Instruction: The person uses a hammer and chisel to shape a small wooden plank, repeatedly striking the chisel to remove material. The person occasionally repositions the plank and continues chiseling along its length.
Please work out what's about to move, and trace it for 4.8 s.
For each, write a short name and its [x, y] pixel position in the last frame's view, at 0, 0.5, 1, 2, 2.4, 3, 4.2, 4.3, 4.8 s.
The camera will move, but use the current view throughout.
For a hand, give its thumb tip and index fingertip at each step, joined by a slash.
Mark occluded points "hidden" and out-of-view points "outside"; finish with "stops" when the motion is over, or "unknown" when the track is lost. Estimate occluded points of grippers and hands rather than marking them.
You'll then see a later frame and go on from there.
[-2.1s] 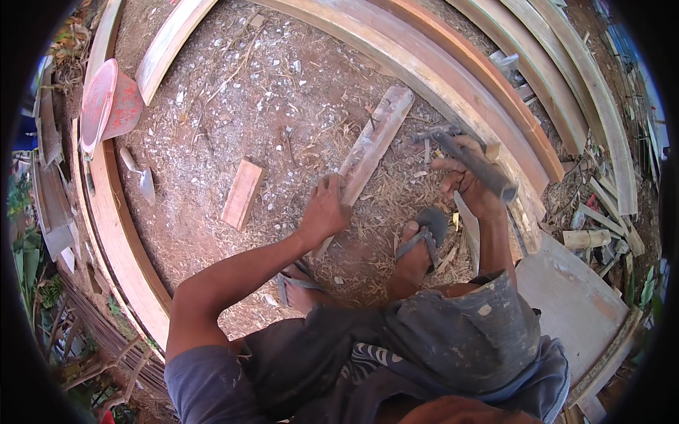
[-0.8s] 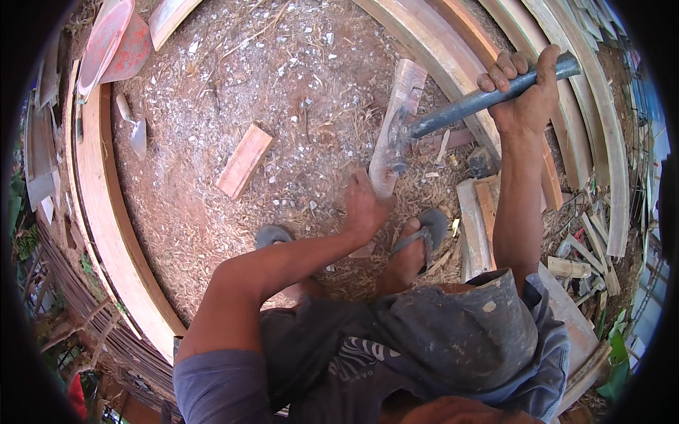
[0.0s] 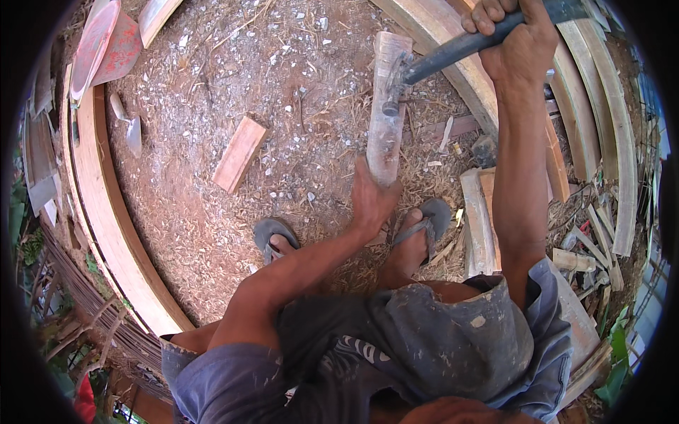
claw hammer with dark metal handle: [462, 48] [365, 39] [370, 33] [379, 20] [369, 78] [283, 53] [360, 8] [364, 9] [423, 32]
weathered wooden plank with nails: [384, 143] [383, 118] [394, 125] [402, 130] [400, 125] [388, 130] [395, 125] stops
left hand: [397, 180]/[373, 162] [412, 145]/[377, 136] [419, 155]/[387, 145] [375, 23]/[373, 27] [372, 28]/[370, 32] [361, 33]/[363, 35] [377, 24]/[377, 30] [376, 25]/[376, 30] [380, 20]/[371, 31]

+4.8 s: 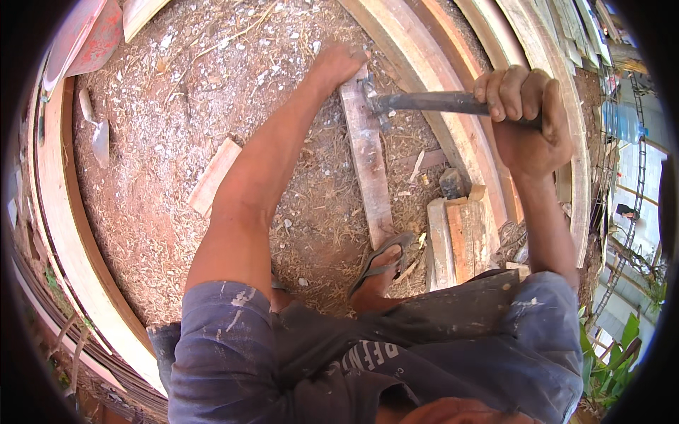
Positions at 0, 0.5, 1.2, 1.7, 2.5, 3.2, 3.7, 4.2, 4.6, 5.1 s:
claw hammer with dark metal handle: [440, 102] [465, 117] [457, 112] [437, 87] [391, 189] [367, 131] [359, 75] [417, 109] [430, 120] [443, 118]
weathered wooden plank with nails: [367, 152] [369, 154] [358, 159] [354, 156] [350, 101] [359, 153] [363, 151] [363, 156] [355, 155] [361, 154]
left hand: [370, 53]/[355, 60] [378, 55]/[366, 58] [375, 55]/[347, 63] [353, 60]/[342, 57] [365, 58]/[352, 58] [360, 53]/[344, 65] [368, 56]/[358, 51] [374, 54]/[355, 57] [370, 51]/[355, 53] [382, 53]/[361, 54]
right hand: [557, 91]/[531, 119] [579, 128]/[554, 152] [553, 112]/[526, 132] [542, 49]/[531, 78] [323, 170]/[362, 180] [450, 146]/[448, 172] [481, 87]/[460, 141] [540, 86]/[522, 123] [537, 129]/[513, 151] [548, 134]/[524, 158]

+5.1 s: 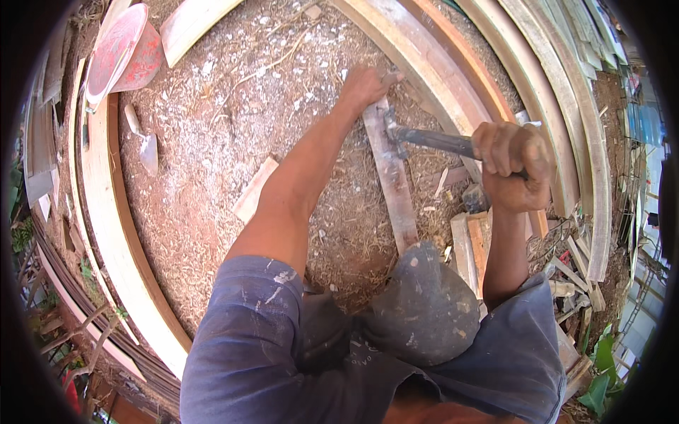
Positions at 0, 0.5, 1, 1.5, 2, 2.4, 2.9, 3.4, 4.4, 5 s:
claw hammer with dark metal handle: [440, 141] [425, 143] [436, 145] [428, 142] [439, 145] [447, 247] [463, 188] [423, 245] [416, 220] [420, 222]
weathered wooden plank with nails: [389, 170] [383, 168] [387, 164] [383, 163] [388, 166] [376, 166] [375, 168] [367, 174] [312, 203] [305, 183]
left hand: [402, 74]/[385, 75] [395, 63]/[373, 57] [399, 74]/[383, 64] [397, 79]/[379, 74] [399, 80]/[385, 81] [378, 72]/[362, 74] [363, 87]/[351, 84] [350, 102]/[326, 90] [250, 252]/[224, 222] [228, 221]/[206, 205]
right hand: [537, 147]/[519, 172] [526, 156]/[510, 176] [528, 149]/[512, 175] [524, 163]/[505, 182] [525, 148]/[497, 155] [506, 233]/[494, 248] [559, 180]/[546, 189] [443, 290]/[430, 277] [410, 239]/[411, 243] [411, 237]/[412, 243]

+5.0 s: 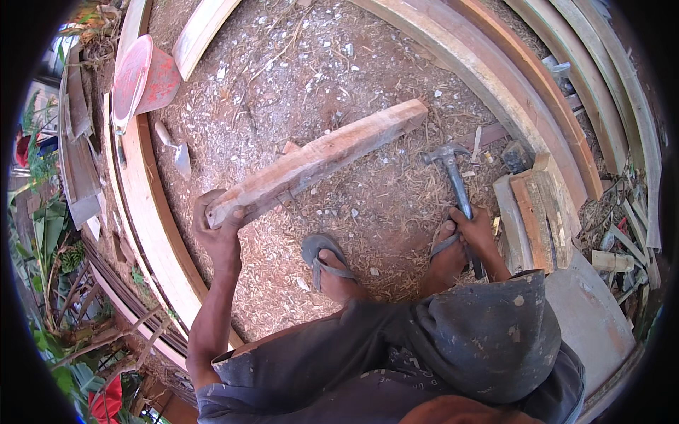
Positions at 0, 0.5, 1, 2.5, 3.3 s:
claw hammer with dark metal handle: [460, 193] [471, 189] [569, 77] [450, 178] [521, 83]
weathered wooden plank with nails: [318, 159] [381, 91] [393, 94] [361, 152] [365, 61]
left hand: [241, 204]/[224, 193] [317, 140]/[324, 153] [355, 166]/[345, 162] [332, 157]/[355, 128] [371, 76]/[363, 42]
right hand: [452, 211]/[455, 218] [462, 204]/[464, 214] [560, 79]/[551, 67] [440, 213]/[438, 189] [516, 103]/[507, 94]

